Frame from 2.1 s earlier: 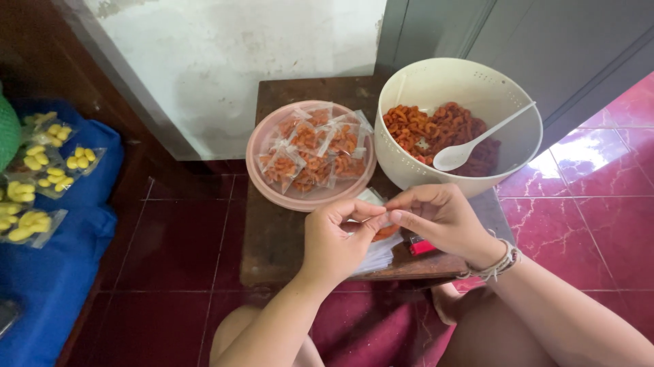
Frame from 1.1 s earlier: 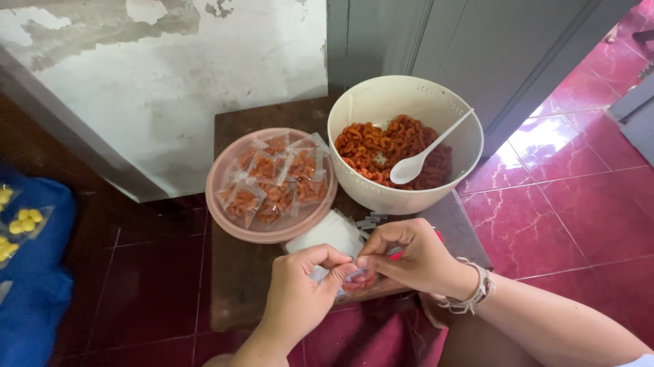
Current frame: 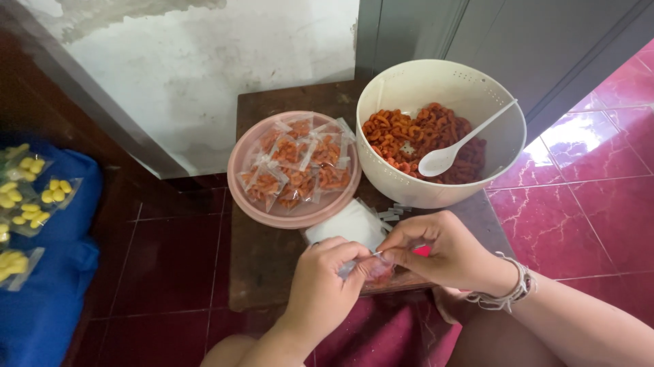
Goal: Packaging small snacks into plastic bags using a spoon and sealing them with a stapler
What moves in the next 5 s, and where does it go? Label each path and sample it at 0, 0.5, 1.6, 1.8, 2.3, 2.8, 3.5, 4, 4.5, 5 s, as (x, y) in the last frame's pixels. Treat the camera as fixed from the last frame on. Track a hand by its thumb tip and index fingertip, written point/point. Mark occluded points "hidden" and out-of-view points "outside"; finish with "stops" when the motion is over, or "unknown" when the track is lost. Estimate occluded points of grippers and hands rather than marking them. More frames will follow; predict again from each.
clear plastic bag of orange snacks: (377, 270) (382, 262) (377, 277) (376, 280) (376, 284) (386, 291) (385, 275) (385, 272) (379, 277) (372, 261)
left hand: (383, 258)/(369, 266) (363, 245)/(375, 241) (368, 266)/(366, 270) (367, 274)/(369, 274) (382, 265)/(371, 267) (375, 265)/(367, 271) (361, 248)/(366, 242) (366, 243)/(370, 228) (358, 246)/(371, 246) (363, 242)/(362, 237)
right hand: (383, 257)/(380, 259) (392, 242)/(390, 246) (383, 265)/(390, 268) (386, 271)/(388, 272) (382, 263)/(384, 265) (389, 262)/(391, 263) (396, 243)/(392, 239) (400, 239)/(396, 234) (400, 245)/(398, 249) (393, 245)/(382, 232)

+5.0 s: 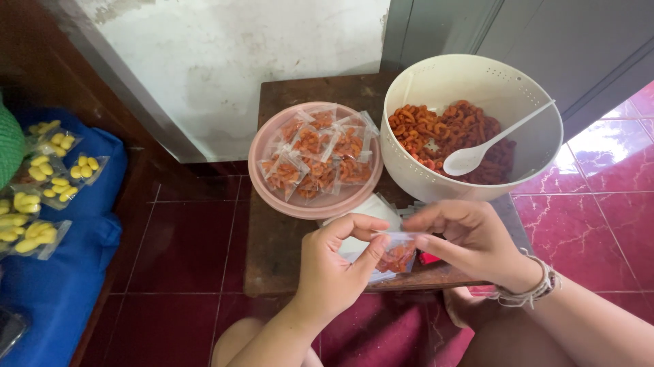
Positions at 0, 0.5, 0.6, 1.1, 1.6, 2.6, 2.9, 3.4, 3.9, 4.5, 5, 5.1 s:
clear plastic bag of orange snacks: (394, 255) (396, 249) (391, 249) (383, 251) (387, 258) (364, 244) (368, 245) (360, 234) (365, 238) (379, 253) stops
red stapler: (433, 256) (433, 256) (433, 256) (433, 256) (433, 256) (433, 256) (433, 256) (433, 256) (436, 246) (440, 247) (421, 252) (419, 251)
left hand: (387, 235)/(386, 230) (392, 236)/(385, 227) (387, 232)/(385, 229) (381, 226)/(379, 234) (387, 230)/(386, 233) (375, 222)/(372, 245) (378, 222)/(376, 242) (385, 232)/(380, 227) (394, 240)/(382, 233) (413, 257)/(399, 238) (413, 261)/(400, 244) (414, 262)/(400, 245)
right hand: (416, 241)/(406, 227) (411, 229)/(411, 230) (410, 231)/(409, 230) (404, 243)/(404, 239) (398, 244)/(403, 250) (392, 252)/(382, 232) (392, 250)/(395, 251) (412, 257)/(408, 229) (436, 266)/(422, 220) (447, 211)/(429, 228) (432, 214)/(435, 236) (432, 215)/(432, 233)

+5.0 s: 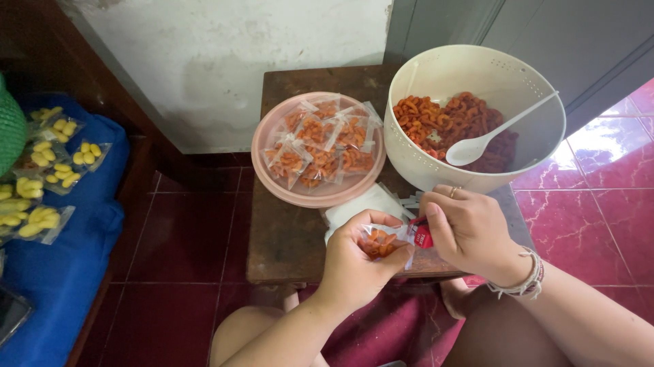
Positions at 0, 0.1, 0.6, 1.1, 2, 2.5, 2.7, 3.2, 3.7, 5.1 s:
clear plastic bag of orange snacks: (382, 243) (382, 242) (371, 234) (367, 228) (379, 220) (372, 213) (380, 214) (398, 223) (400, 228) (478, 134)
red stapler: (423, 233) (422, 233) (426, 227) (418, 242) (420, 233) (428, 240) (434, 237) (431, 244) stops
left hand: (413, 248)/(400, 232) (414, 249)/(400, 232) (403, 245)/(392, 228) (396, 234)/(390, 225) (386, 222)/(382, 210) (374, 212)/(372, 206) (378, 212)/(376, 207) (402, 224)/(396, 215) (406, 230)/(399, 218) (366, 236)/(360, 228)
right hand: (433, 202)/(435, 224) (433, 203)/(432, 221) (431, 196)/(422, 213) (418, 215)/(422, 235) (427, 198)/(419, 219) (416, 269)/(426, 215) (422, 263)/(423, 206) (411, 228)/(400, 218) (399, 242)/(397, 235) (499, 141)/(510, 139)

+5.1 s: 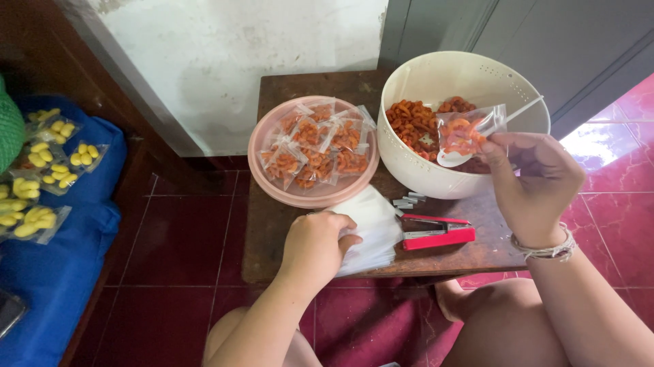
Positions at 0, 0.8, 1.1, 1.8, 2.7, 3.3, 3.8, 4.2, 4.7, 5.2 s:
clear plastic bag of orange snacks: (466, 134) (357, 141) (354, 158) stops
empty clear plastic bag: hidden hidden hidden (381, 192) (382, 222) (378, 230) (394, 227) (384, 222) (385, 226) (388, 235)
left hand: (361, 236)/(355, 227) (361, 239)/(353, 241) (353, 243)/(352, 243) (373, 213)/(369, 205) (390, 224)/(380, 211) (391, 223)/(380, 213) (399, 228)/(396, 213) (380, 213)/(377, 205) (381, 216)/(377, 210) (387, 227)/(383, 224)
right hand: (487, 142)/(498, 140) (375, 157)/(380, 147) (363, 180)/(352, 148) (410, 190)/(402, 193) (396, 218)/(394, 212) (384, 239)/(388, 212) (387, 232)/(393, 220) (391, 222)/(396, 220) (395, 229)/(399, 214) (395, 254)/(388, 244)

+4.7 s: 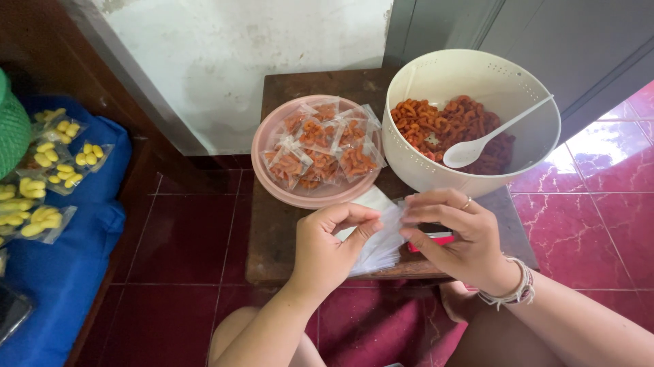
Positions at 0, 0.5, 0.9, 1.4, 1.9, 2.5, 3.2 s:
white plastic spoon: (488, 138) (488, 138) (488, 138) (486, 140) (518, 103) (497, 125) (475, 148)
left hand: (384, 220)/(380, 214) (391, 231)/(387, 228) (381, 223)/(377, 224) (373, 218)/(370, 215) (380, 223)/(376, 221) (378, 222)/(375, 221) (375, 222)/(371, 219)
right hand: (399, 232)/(403, 217) (399, 258)/(392, 248) (401, 256)/(390, 240) (495, 122)/(486, 115) (524, 102)/(527, 113) (464, 101)/(458, 105) (482, 145)/(465, 154)

